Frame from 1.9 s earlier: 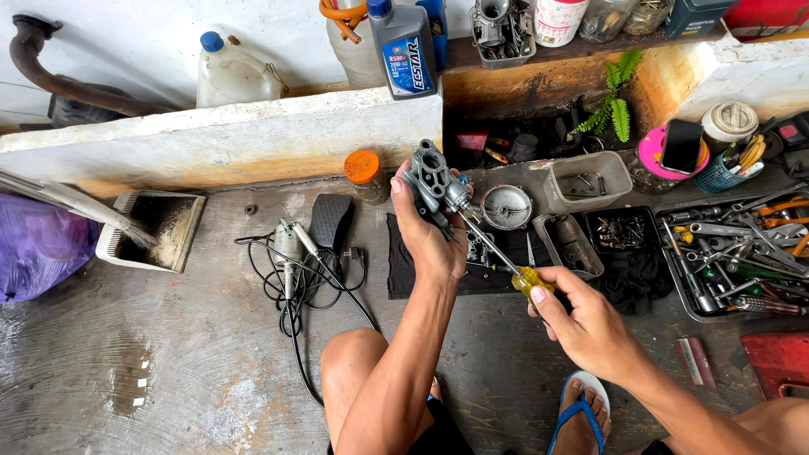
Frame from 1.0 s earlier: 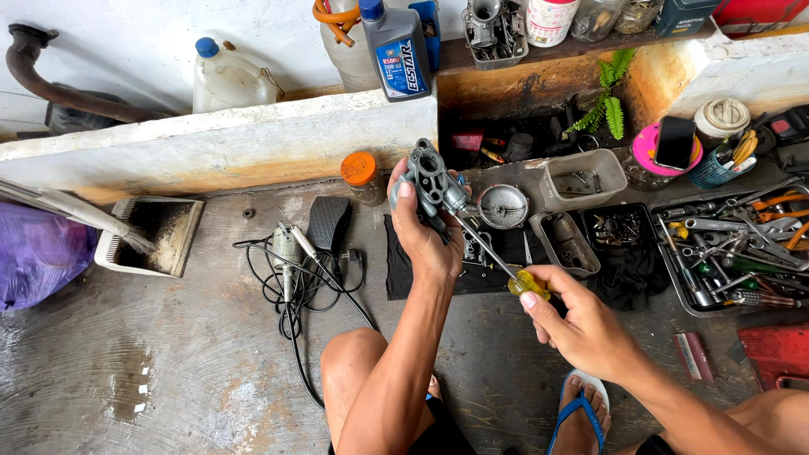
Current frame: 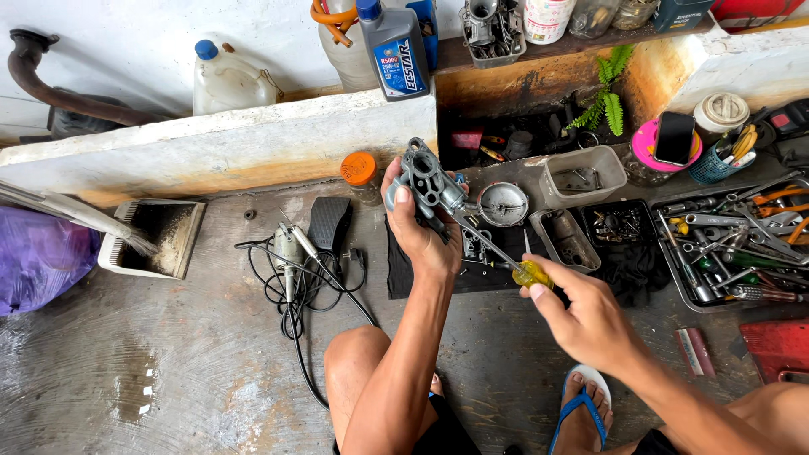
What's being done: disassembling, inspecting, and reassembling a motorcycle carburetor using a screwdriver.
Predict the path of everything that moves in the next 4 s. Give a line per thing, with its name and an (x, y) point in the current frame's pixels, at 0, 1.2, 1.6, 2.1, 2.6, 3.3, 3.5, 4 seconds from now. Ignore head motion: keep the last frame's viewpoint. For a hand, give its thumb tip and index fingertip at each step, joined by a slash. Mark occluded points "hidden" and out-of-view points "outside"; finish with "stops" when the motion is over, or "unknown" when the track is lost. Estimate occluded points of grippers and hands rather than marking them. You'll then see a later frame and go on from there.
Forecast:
yellow and black screwdriver: (528, 274) (536, 270) (540, 264) (539, 265) (538, 262) (542, 256) (545, 255) (541, 261)
left hand: (404, 193)/(399, 164) (416, 194)/(398, 153) (414, 194)/(397, 154) (419, 193)/(403, 154) (411, 193)/(393, 154) (415, 185)/(400, 163) (423, 186)/(409, 165) (461, 194)/(403, 168)
right hand: (536, 291)/(527, 254) (547, 291)/(527, 261) (545, 283)/(535, 245) (551, 285)/(536, 255) (554, 291)/(542, 262) (557, 281)/(545, 249) (555, 276)/(548, 244) (561, 280)/(547, 250)

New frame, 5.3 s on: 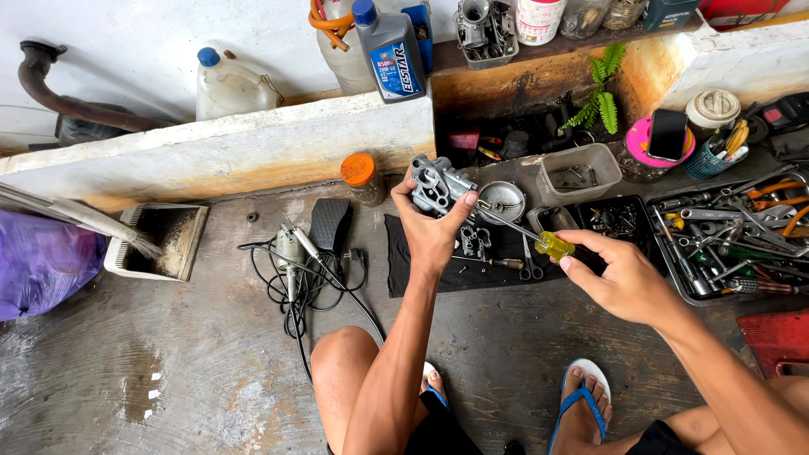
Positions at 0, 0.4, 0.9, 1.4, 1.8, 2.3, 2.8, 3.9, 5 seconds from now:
grey metal carburetor body: (437, 186) (428, 183) (428, 183) (426, 182) (428, 182) (422, 183) (419, 183) (426, 184) (430, 185)
left hand: (471, 198)/(421, 184) (460, 192)/(405, 156) (450, 191)/(406, 164) (450, 190)/(400, 163) (456, 191)/(405, 162) (445, 190)/(401, 167) (441, 188)/(396, 164) (447, 189)/(401, 166) (454, 192)/(411, 168)
right hand: (566, 265)/(556, 238) (576, 259)/(562, 236) (573, 252)/(550, 243) (558, 268)/(556, 233) (561, 274)/(557, 234) (577, 263)/(575, 231) (560, 270)/(564, 235) (559, 274)/(553, 239) (557, 270)/(567, 242)

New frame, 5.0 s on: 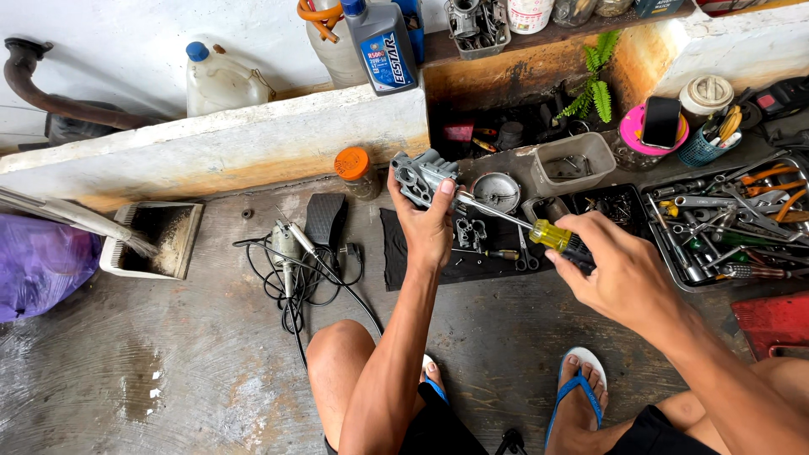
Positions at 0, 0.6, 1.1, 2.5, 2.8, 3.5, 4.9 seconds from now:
left hand: (447, 183)/(404, 159) (448, 182)/(404, 160) (454, 181)/(407, 159) (466, 181)/(409, 164) stops
right hand: (551, 259)/(560, 230) (562, 252)/(555, 221) (564, 254)/(555, 222) (565, 249)/(559, 221) (562, 252)/(558, 217) (564, 256)/(558, 228) (566, 259)/(562, 224)

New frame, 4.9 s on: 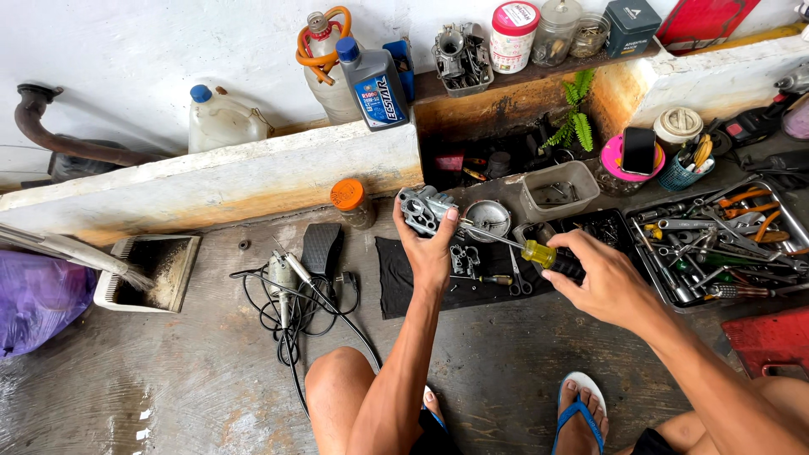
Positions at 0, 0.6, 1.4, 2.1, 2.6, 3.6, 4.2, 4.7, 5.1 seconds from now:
right hand: (555, 280)/(549, 247) (554, 273)/(550, 242) (554, 279)/(544, 246) (558, 275)/(549, 241) (560, 274)/(551, 241) (566, 266)/(561, 235) (561, 271)/(558, 239) (567, 269)/(558, 233) (558, 271)/(557, 238)

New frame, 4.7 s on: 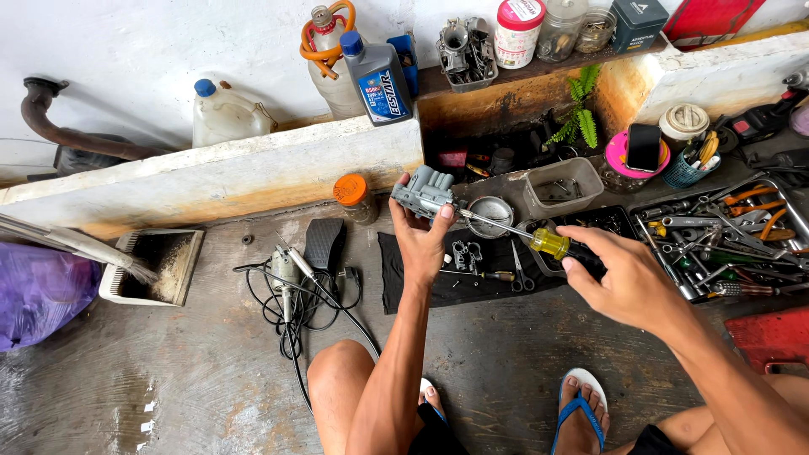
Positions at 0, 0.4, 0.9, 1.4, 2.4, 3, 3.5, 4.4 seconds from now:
grey metal carburetor body: (423, 193) (424, 196) (417, 196) (423, 198) (441, 211) (436, 211) (432, 212) (418, 210)
yellow and black screwdriver: (549, 243) (549, 245) (544, 247) (549, 239) (499, 255) (491, 255) (494, 250) (526, 241)
left hand: (447, 207)/(409, 178) (449, 211)/(407, 176) (443, 216)/(399, 177) (443, 210)/(403, 184) (421, 203)/(450, 188) (415, 205)/(444, 189) (410, 205)/(440, 188) (396, 205)/(426, 188)
right hand: (569, 265)/(561, 230) (559, 268)/(559, 235) (555, 269)/(558, 220) (560, 260)/(562, 230) (504, 289)/(522, 254) (501, 280)/(512, 243) (503, 275)/(529, 233) (552, 260)/(573, 233)

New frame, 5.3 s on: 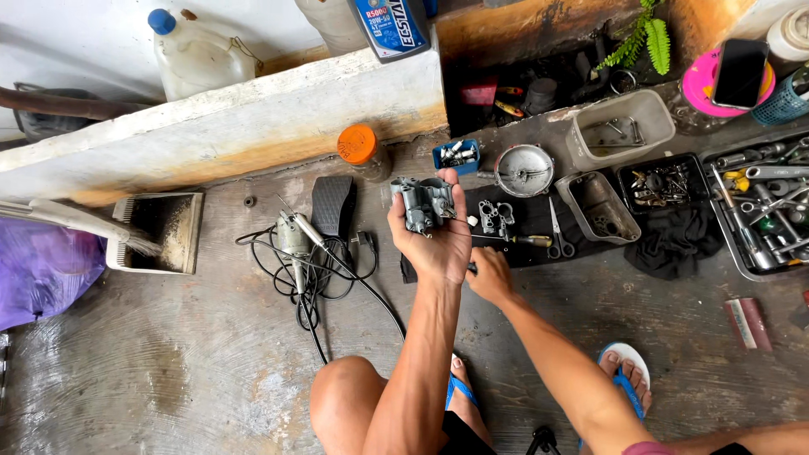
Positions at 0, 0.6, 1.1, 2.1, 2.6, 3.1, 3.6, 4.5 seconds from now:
grey metal carburetor body: (423, 203) (432, 205) (400, 209) (469, 198) (469, 198) (466, 197) (464, 193) (429, 204)
yellow and black screwdriver: (471, 268) (464, 274) (458, 280) (428, 286) (428, 286) (428, 286) (428, 286) hidden
left hand: (399, 194)/(427, 183) (405, 195)/(440, 178) (372, 201)/(402, 182) (434, 187)/(476, 158) (441, 189)/(487, 159) (445, 191)/(492, 162) (440, 188)/(487, 162) (399, 192)/(431, 179)
right hand: (465, 271)/(471, 263) (467, 274)/(463, 267) (465, 289)/(452, 267) (502, 256)/(499, 249) (486, 243)/(484, 249) (485, 238)/(484, 241) (490, 239)/(484, 244) (496, 254)/(495, 251)

